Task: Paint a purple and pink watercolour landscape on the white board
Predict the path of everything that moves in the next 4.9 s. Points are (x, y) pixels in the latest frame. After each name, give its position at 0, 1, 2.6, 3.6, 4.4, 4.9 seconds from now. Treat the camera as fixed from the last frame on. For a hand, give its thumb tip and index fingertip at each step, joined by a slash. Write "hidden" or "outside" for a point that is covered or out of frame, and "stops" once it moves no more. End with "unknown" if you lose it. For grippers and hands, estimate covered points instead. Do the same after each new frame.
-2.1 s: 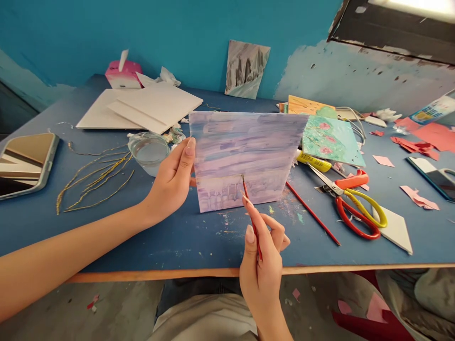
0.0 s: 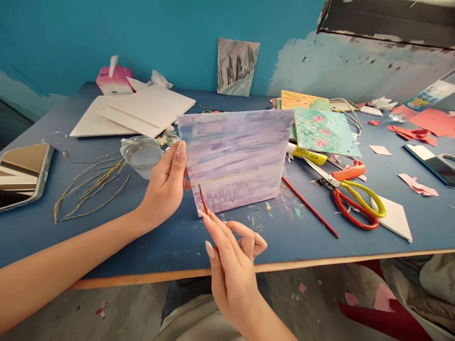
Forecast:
purple and pink painted board: (235, 161) (233, 160) (235, 180) (225, 184) stops
thin red paintbrush: (208, 214) (218, 219) hidden (119, 127) (130, 132) (130, 131)
left hand: (183, 149)/(186, 170) (182, 149)/(188, 165) (195, 154)/(207, 151) (193, 156)/(200, 147) stops

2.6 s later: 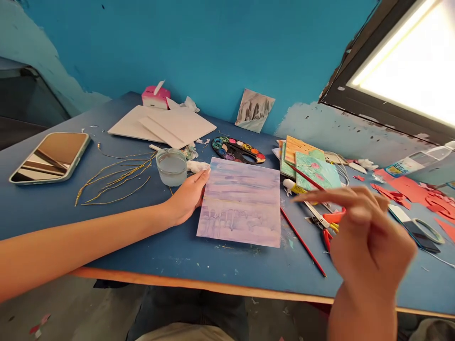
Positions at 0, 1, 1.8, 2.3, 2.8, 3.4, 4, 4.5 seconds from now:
purple and pink painted board: (241, 201) (231, 202) (230, 201) (229, 202) (236, 197) (239, 207) (238, 207) (236, 204)
thin red paintbrush: hidden (168, 139) (174, 144) (175, 144) (263, 114) (214, 153) (222, 146) hidden
left hand: (213, 170)/(222, 170) (210, 172)/(217, 166) (210, 172)/(218, 165) (209, 171)/(215, 164) (210, 175)/(217, 169) (215, 181)/(223, 176) stops

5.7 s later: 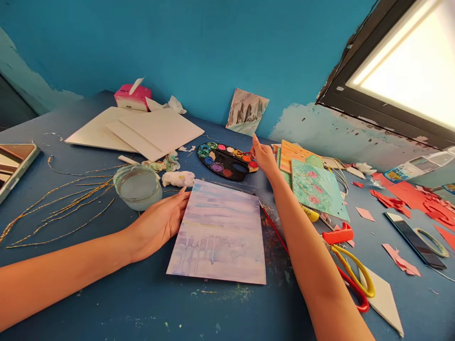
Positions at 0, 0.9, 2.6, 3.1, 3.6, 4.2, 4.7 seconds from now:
purple and pink painted board: (220, 230) (221, 229) (221, 229) (222, 228) (224, 228) (228, 242) (227, 268)
thin red paintbrush: (252, 153) (252, 154) (249, 154) (251, 152) (281, 137) (283, 241) (267, 254)
left hand: (188, 192)/(202, 190) (189, 193)/(201, 189) (191, 198)/(200, 189) (195, 196)/(203, 191) (195, 197)/(208, 194) (208, 207)/(211, 203) (206, 213)/(204, 217)
right hand: (252, 134)/(253, 156) (255, 133)/(252, 154) (250, 133)/(246, 154) (249, 136)/(247, 157) (286, 109)/(270, 146) (286, 219)/(281, 246) (296, 243)/(268, 262)

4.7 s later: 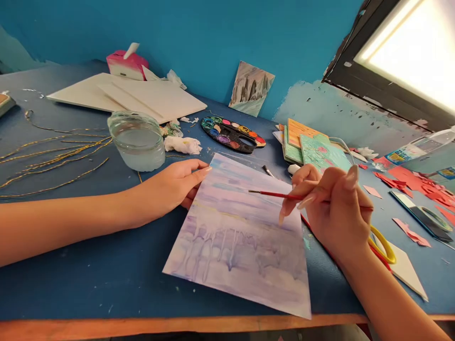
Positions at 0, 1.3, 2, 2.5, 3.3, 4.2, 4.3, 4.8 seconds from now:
thin red paintbrush: (302, 198) (250, 224) (248, 224) (249, 223) (251, 223) (264, 222) (265, 222) (271, 221)
right hand: (345, 173)/(303, 208) (253, 215)/(257, 251) (252, 220)/(261, 251) (247, 212)/(260, 248) (247, 206)/(268, 247) (257, 197)/(279, 243) (258, 197)/(283, 244) (263, 194)/(294, 245)

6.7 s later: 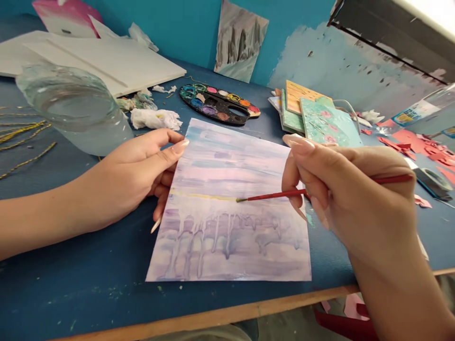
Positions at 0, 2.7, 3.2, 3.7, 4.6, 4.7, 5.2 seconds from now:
purple and pink painted board: (233, 198) (199, 209) (214, 202) (241, 173) (236, 199) (234, 197) (231, 196)
thin red paintbrush: (320, 189) (324, 185) (371, 162) hidden (247, 88) stops
left hand: (199, 163)/(199, 151) (187, 147)/(188, 143) (197, 140)/(190, 138) (187, 122)/(181, 115) (191, 136)/(187, 136) (190, 131)/(187, 136) (191, 132)/(184, 134)
right hand: (292, 144)/(327, 216) (298, 152)/(329, 172) (345, 135)/(416, 171) unknown

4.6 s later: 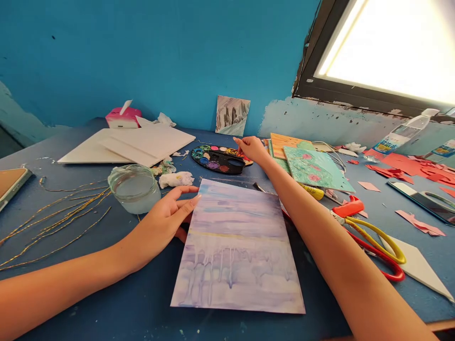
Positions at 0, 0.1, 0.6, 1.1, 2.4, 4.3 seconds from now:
purple and pink painted board: (239, 242) (237, 241) (235, 240) (234, 240) (234, 241) (226, 253)

